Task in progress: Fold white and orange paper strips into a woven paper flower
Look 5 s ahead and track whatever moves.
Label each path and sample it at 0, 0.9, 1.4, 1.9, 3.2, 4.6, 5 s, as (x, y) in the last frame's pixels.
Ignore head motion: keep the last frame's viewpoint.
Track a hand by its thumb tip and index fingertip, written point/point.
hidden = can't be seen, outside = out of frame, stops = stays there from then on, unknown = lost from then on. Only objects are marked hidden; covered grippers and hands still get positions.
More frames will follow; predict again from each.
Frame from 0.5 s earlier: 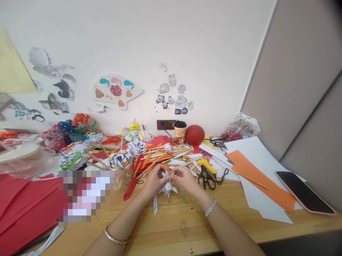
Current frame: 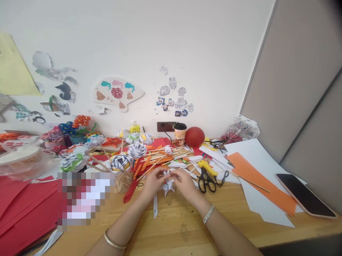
white woven paper flower: (169, 184) (169, 189) (169, 189) (169, 185) (170, 186) (173, 194) (172, 193)
left hand: (170, 175)/(168, 171) (172, 182)/(168, 180) (171, 183)/(169, 181) (171, 181)/(169, 177) (173, 181)/(171, 178) (171, 184)/(169, 183) (171, 182)/(169, 183)
right hand: (175, 177)/(169, 174) (170, 180)/(171, 179) (171, 181)/(173, 179) (173, 180)/(174, 176) (171, 181)/(172, 178) (172, 184)/(173, 185) (172, 183)/(175, 183)

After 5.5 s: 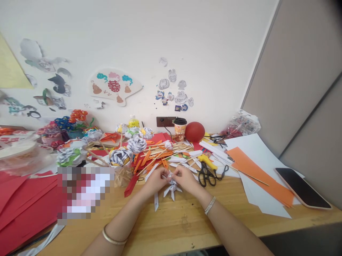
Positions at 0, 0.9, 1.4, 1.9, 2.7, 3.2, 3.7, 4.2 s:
white woven paper flower: (173, 187) (173, 186) (172, 189) (169, 186) (167, 183) (165, 180) (165, 179) (165, 177)
left hand: (171, 177)/(170, 177) (172, 179)/(170, 180) (173, 181)/(171, 182) (172, 171)/(171, 177) (167, 167)/(166, 173) (165, 166)/(163, 171) (164, 165)/(163, 171) (164, 163)/(163, 168)
right hand: (172, 175)/(174, 177) (173, 176)/(175, 178) (172, 181)/(172, 179) (172, 178)/(169, 176) (170, 177)/(166, 176) (169, 179)/(164, 173) (165, 184)/(163, 172) (165, 183)/(164, 172)

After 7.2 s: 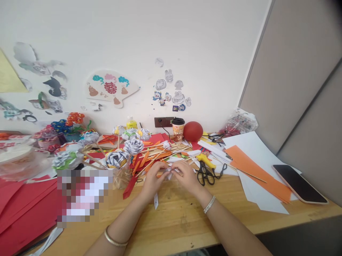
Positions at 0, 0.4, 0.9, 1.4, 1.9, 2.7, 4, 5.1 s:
white woven paper flower: (169, 173) (171, 179) (172, 186) (170, 187) (170, 185) (169, 184) (166, 185) (165, 182)
left hand: (169, 172)/(168, 170) (173, 175)/(169, 175) (173, 177)/(169, 176) (172, 177)/(169, 177) (172, 179)/(169, 178) (171, 178)/(168, 178) (170, 174)/(167, 176) (167, 170)/(164, 173)
right hand: (173, 171)/(171, 171) (173, 174)/(172, 173) (172, 175)/(172, 175) (171, 177)/(172, 176) (171, 177)/(171, 177) (171, 177)/(173, 177) (169, 179)/(168, 178) (168, 175)/(163, 176)

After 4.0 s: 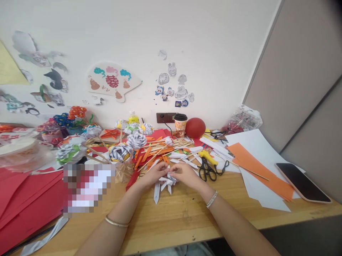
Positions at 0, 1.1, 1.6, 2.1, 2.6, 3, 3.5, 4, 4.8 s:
white woven paper flower: (168, 180) (167, 177) (166, 173) (165, 165) (166, 164) (169, 166) (169, 165) (169, 176) (169, 166)
left hand: (172, 170)/(169, 171) (169, 165)/(165, 169) (167, 162)/(165, 166) (161, 157)/(162, 159) (165, 158)/(163, 152) (167, 161)/(169, 155) (166, 160)/(169, 156) unknown
right hand: (171, 174)/(169, 173) (170, 170)/(165, 171) (173, 168)/(167, 164) (170, 169)/(167, 159) (171, 168)/(169, 157) (171, 167)/(168, 158) (172, 165)/(169, 155) (173, 164)/(170, 168) (177, 162)/(175, 163)

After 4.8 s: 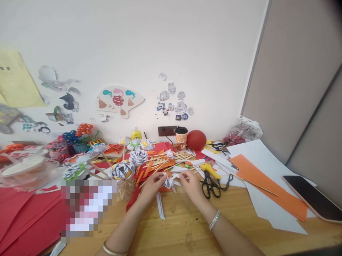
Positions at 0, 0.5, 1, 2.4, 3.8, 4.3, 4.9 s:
white woven paper flower: (171, 181) (172, 186) (172, 188) (172, 188) (172, 195) (171, 198) (171, 192)
left hand: (168, 175)/(169, 179) (173, 180)/(171, 180) (173, 180)/(171, 184) (172, 181)/(170, 184) (171, 186)/(170, 189) (173, 183)/(172, 186) (173, 180)/(170, 184)
right hand: (179, 176)/(177, 178) (174, 181)/(173, 179) (174, 182)/(174, 180) (174, 182)/(174, 179) (174, 187)/(174, 186) (175, 189)/(173, 189) (175, 187)/(171, 186)

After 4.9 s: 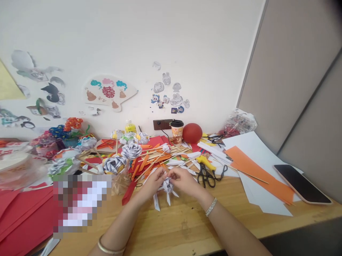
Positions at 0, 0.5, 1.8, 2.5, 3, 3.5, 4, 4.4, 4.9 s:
white woven paper flower: (167, 185) (167, 183) (163, 179) (161, 175) (166, 172) (167, 174) (163, 174) stops
left hand: (169, 173)/(166, 177) (167, 170)/(165, 176) (162, 167)/(161, 171) (160, 165)/(161, 169) (165, 170)/(164, 169) (168, 174)/(166, 169) (165, 169)/(165, 166) (167, 170)/(169, 170) (168, 175)/(168, 168)
right hand: (171, 180)/(167, 179) (171, 177)/(168, 179) (167, 179)/(162, 175) (163, 180)/(161, 166) (170, 173)/(168, 164) (169, 174)/(166, 166) (167, 180)/(167, 169) (168, 179)/(167, 181) (170, 178)/(167, 179)

